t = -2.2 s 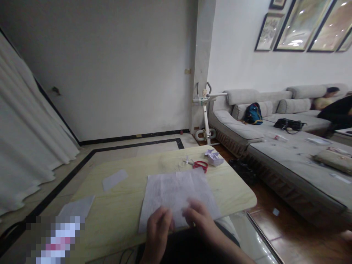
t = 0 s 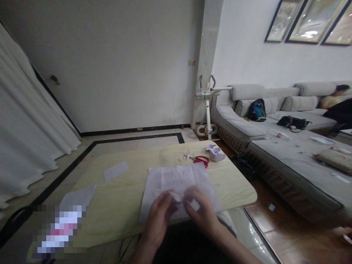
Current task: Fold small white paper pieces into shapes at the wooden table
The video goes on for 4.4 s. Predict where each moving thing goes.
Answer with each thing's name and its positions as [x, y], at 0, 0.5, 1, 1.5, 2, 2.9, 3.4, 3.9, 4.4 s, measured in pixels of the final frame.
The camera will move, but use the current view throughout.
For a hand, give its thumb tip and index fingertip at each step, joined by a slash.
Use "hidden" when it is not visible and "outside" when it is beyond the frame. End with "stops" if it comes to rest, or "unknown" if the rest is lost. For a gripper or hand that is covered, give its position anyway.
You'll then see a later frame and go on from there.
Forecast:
small white folded paper piece: [177, 197] [176, 200] [180, 204] [180, 205] [182, 206] [180, 207] [182, 202] stops
left hand: [173, 195]/[174, 193] [174, 197]/[176, 193] [176, 199]/[174, 197] [178, 202]/[176, 201] [177, 203]/[178, 207] [174, 201]/[175, 206] [182, 207]/[179, 218] [184, 207]/[182, 215] [182, 205]/[178, 217]
right hand: [186, 202]/[185, 205] [183, 199]/[181, 202] [181, 201]/[187, 202] [180, 207]/[183, 206] [179, 207]/[184, 213] [182, 208]/[183, 205] [182, 203]/[185, 206] [185, 202]/[188, 209] [186, 199]/[187, 209]

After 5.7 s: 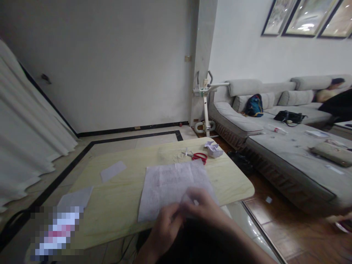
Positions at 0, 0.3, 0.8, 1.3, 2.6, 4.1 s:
small white folded paper piece: [186, 203] [187, 206] [182, 206] [182, 203] [180, 206] [176, 205]
left hand: [185, 209]/[186, 219] [183, 210]/[186, 220] [179, 201]/[180, 207] [181, 202]/[180, 211] [179, 202]/[180, 210] [176, 199]/[174, 208]
right hand: [184, 204]/[188, 207] [183, 201]/[185, 204] [181, 201]/[183, 204] [184, 195]/[186, 202] [181, 206]/[189, 215] [182, 202]/[184, 204]

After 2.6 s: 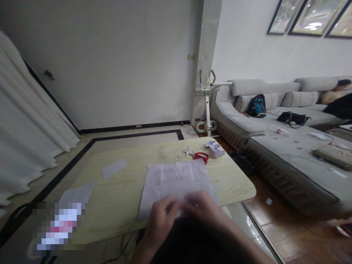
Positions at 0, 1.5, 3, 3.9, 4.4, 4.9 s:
left hand: [180, 201]/[181, 209] [176, 198]/[175, 207] [179, 210]/[175, 203] [177, 199]/[174, 207] [176, 200]/[174, 206] [173, 197]/[172, 203]
right hand: [182, 205]/[190, 214] [183, 201]/[185, 203] [188, 208]/[194, 215] stops

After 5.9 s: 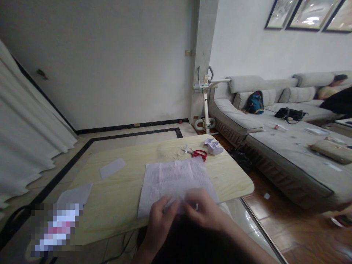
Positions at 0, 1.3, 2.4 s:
left hand: [177, 200]/[174, 200] [179, 206]/[177, 202] [171, 196]/[172, 206]

